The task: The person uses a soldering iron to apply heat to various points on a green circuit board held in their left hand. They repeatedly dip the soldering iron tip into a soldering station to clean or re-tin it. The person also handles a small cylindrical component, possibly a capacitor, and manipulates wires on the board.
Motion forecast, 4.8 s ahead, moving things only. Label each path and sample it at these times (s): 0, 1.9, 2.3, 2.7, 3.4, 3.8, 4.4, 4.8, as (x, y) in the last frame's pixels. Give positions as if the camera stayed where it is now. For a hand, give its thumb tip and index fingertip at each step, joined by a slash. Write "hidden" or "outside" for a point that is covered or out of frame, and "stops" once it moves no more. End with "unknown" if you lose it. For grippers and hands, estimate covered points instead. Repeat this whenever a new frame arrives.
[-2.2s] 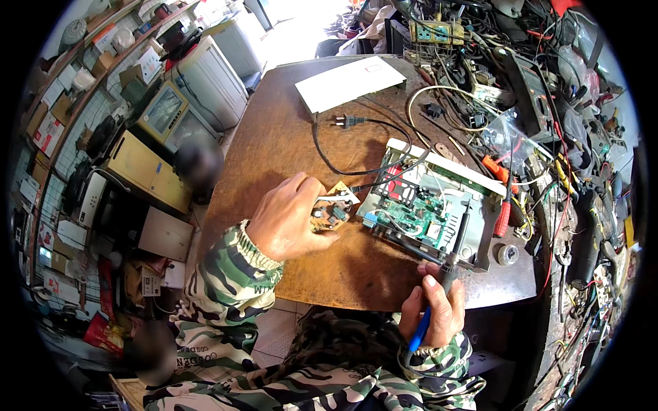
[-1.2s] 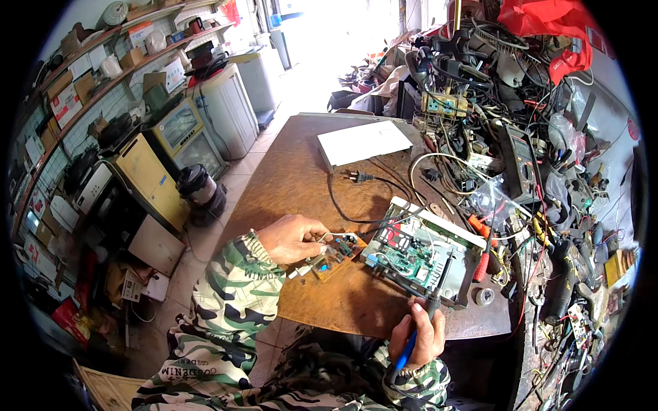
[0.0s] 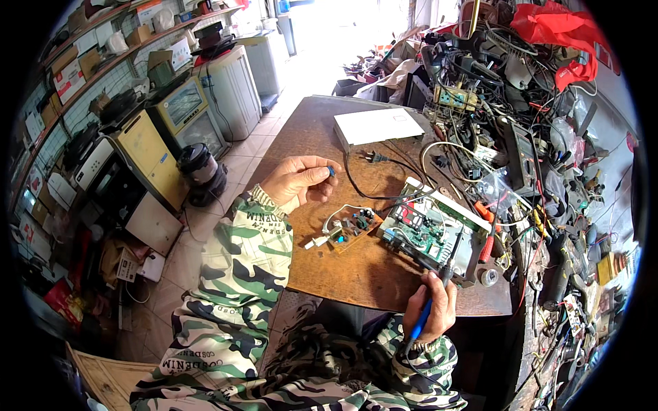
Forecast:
small blue capacitor: (331, 171) hidden (495, 229) (559, 308) (545, 322) (536, 323) (538, 325) (538, 335)
left hand: (323, 172)/(335, 169) (363, 161)/(368, 154) (496, 227)/(498, 218) (558, 305)/(562, 298) (542, 325)/(547, 317) (534, 325)/(540, 318) (535, 327)/(539, 321) (536, 334)/(540, 330)

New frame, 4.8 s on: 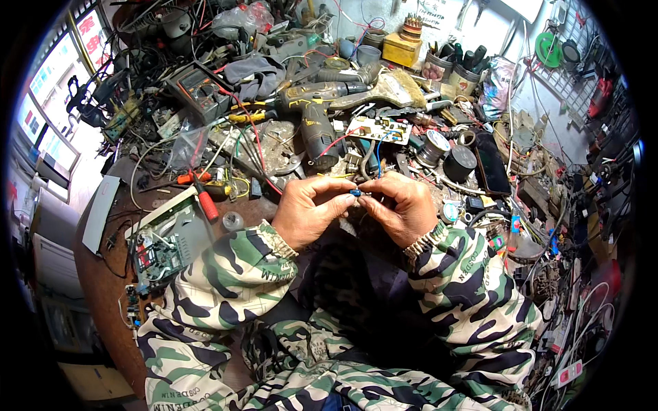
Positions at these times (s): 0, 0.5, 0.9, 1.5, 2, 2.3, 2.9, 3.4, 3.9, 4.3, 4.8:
small blue capacitor: (356, 193) (355, 193) (353, 193) (353, 193) (355, 194) (354, 194) (354, 193) (355, 194) (355, 195) (433, 148) (433, 161)
left hand: (350, 197)/(354, 186) (350, 198)/(352, 186) (348, 197)/(348, 186) (348, 197)/(354, 185) (349, 195)/(351, 187) (347, 195)/(351, 187) (347, 195)/(351, 187) (347, 199)/(350, 189) (353, 205)/(362, 179) (435, 157)/(439, 143) (428, 159)/(432, 155)
right hand: (363, 201)/(363, 188) (364, 201)/(364, 190) (361, 201)/(363, 191) (359, 203)/(366, 196) (363, 204)/(361, 189) (363, 202)/(363, 189) (363, 202)/(363, 189) (363, 202)/(362, 188) (361, 196)/(358, 187) (441, 156)/(439, 143) (434, 168)/(434, 156)

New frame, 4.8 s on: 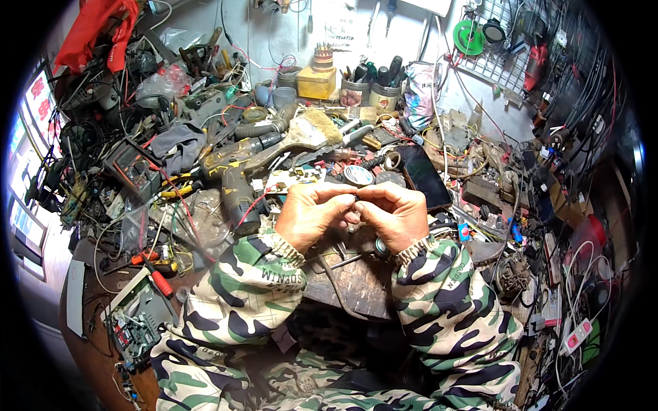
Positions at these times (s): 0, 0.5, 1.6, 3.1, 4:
small blue capacitor: (356, 198) (353, 199) (352, 200) (351, 200) (248, 254)
left hand: (350, 198)/(356, 191) (347, 194)/(355, 187) (346, 198)/(352, 192) (347, 201)/(351, 193) (243, 256)/(241, 241)
right hand: (358, 205)/(356, 193) (361, 201)/(355, 191) (359, 201)/(354, 191) (358, 202)/(353, 192) (330, 226)/(326, 215)

